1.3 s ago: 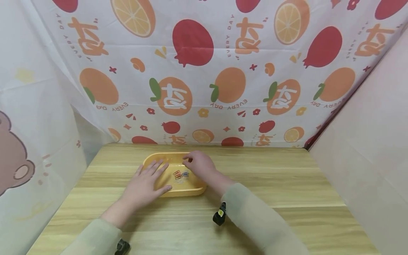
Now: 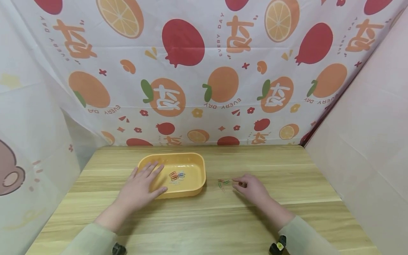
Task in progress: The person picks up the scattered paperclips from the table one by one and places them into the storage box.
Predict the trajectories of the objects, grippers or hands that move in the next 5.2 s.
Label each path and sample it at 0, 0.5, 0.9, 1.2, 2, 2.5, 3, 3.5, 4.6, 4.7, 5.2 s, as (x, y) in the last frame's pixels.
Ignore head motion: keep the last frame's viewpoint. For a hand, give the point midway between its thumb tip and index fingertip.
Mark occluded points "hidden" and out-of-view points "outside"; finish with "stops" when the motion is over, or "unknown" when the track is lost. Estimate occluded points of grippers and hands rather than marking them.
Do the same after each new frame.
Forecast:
right hand: (222, 185) (216, 191) (211, 192) (212, 192) (212, 191) (214, 191) (218, 192) (218, 192) (215, 192) stops

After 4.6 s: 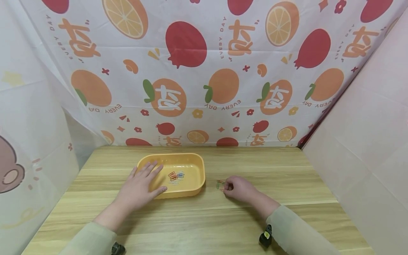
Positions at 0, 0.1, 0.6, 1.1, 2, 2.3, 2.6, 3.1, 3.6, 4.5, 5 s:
pink paperclip: (222, 189) (222, 189) (221, 189) (221, 188) (221, 178) (217, 172) (209, 167) (189, 162) (181, 164) (179, 168) (178, 170)
right hand: (214, 192) (214, 192) (212, 191) (211, 191) (212, 179) (207, 174) (198, 168) (178, 163) (171, 166) (169, 172) (166, 170)

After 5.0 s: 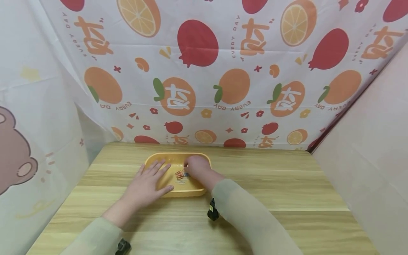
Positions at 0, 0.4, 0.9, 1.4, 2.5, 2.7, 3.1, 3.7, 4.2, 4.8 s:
right hand: (173, 169) (172, 168) (179, 164) (205, 167) (224, 184) stops

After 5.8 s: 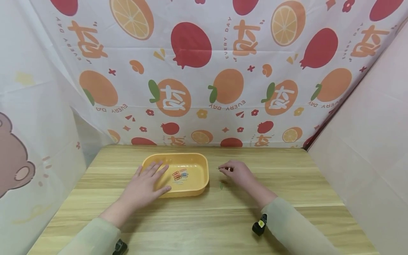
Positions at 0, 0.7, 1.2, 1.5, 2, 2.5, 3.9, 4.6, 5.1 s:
green paperclip: (218, 169) (189, 164) (182, 176) (184, 179) (185, 180) stops
right hand: (208, 170) (179, 165) (171, 177) (176, 182) (176, 182) (172, 174) (218, 180) (214, 185) (213, 185)

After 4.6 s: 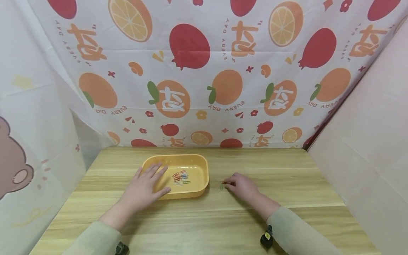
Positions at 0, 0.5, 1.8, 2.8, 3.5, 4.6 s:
red paperclip: (223, 182) (223, 183) (222, 181) (222, 174) (209, 168) (185, 180)
right hand: (214, 186) (212, 186) (212, 184) (212, 175) (198, 169) (173, 183)

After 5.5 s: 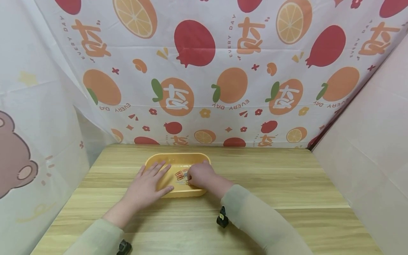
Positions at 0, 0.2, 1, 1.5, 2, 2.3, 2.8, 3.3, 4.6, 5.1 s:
right hand: (179, 185) (179, 185) (174, 176) (194, 171) (217, 178) (224, 180) (222, 183) (218, 188) (213, 187) (213, 188)

